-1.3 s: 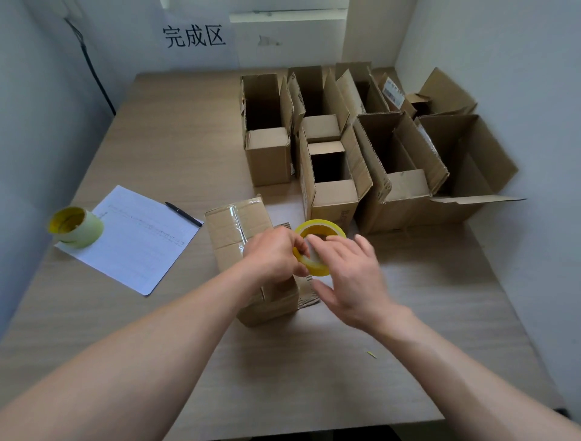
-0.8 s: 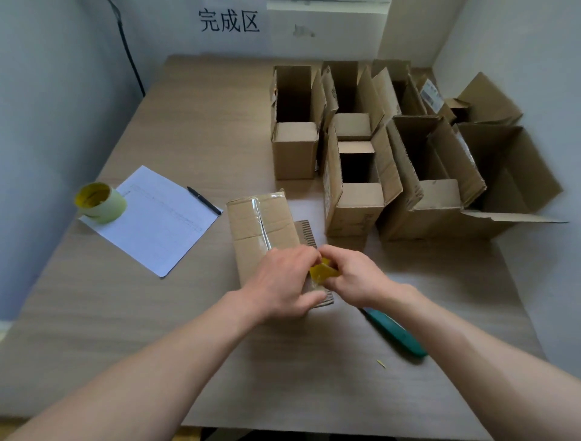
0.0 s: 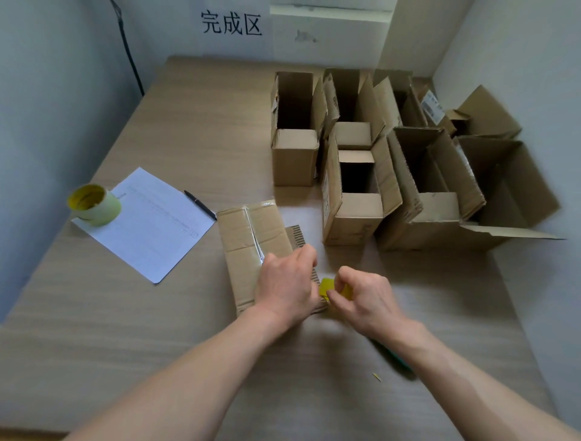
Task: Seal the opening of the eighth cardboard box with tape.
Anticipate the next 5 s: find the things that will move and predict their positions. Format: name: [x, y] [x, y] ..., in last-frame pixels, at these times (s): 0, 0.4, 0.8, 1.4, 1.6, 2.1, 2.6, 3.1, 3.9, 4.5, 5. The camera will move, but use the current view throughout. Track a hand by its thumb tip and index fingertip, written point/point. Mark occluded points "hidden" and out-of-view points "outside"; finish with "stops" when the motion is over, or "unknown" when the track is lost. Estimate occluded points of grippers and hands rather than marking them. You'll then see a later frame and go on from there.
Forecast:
small brown cardboard box: [263, 259] [263, 259] [267, 255] [258, 253] [260, 252] [262, 235] [280, 240] [282, 240] [281, 240] [275, 238] [275, 240]
narrow yellow tape roll: [336, 290] [341, 317] [351, 352] [352, 359] stops
left hand: [309, 279]/[312, 265] [307, 279]/[311, 262] [321, 270]/[317, 248] [271, 290]/[254, 256] [268, 300]/[251, 259] [266, 263]/[252, 234] [267, 244]/[255, 240] [269, 234]/[248, 204] [273, 211]/[243, 191] [283, 271]/[255, 235] [262, 248]/[235, 226]
right hand: [327, 291]/[342, 292] [331, 325]/[330, 306] [322, 380]/[327, 364] [271, 283]/[274, 255] [273, 299]/[274, 258] [271, 252]/[281, 229] [255, 215]/[264, 186] [277, 182]/[277, 187] [287, 183]/[283, 191] [283, 242]/[287, 215] [287, 249]/[305, 217]

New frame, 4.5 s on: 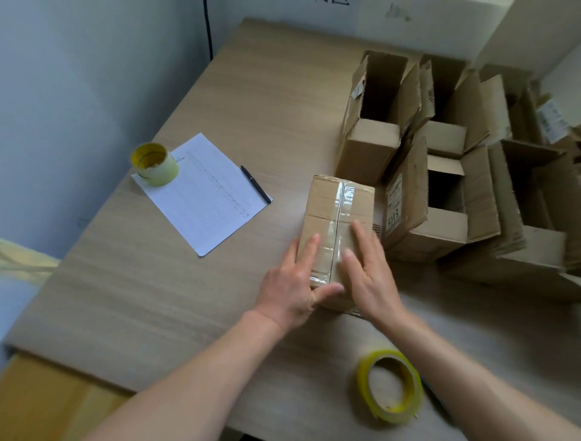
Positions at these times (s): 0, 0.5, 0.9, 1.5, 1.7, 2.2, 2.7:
small brown cardboard box: [336, 242] [336, 243] [325, 234] [344, 267] [346, 266] [356, 228] [377, 204]
left hand: [342, 281]/[313, 232] [320, 250]/[293, 218] [305, 247]/[299, 218] [319, 225]/[312, 237] [350, 260]/[316, 232] [347, 258]/[326, 228] [326, 204]/[326, 220]
right hand: [345, 249]/[353, 219] [351, 258]/[373, 226] [384, 223]/[344, 236] [417, 233]/[376, 235] [407, 243]/[376, 244] [403, 241]/[393, 265] [428, 221]/[427, 211]

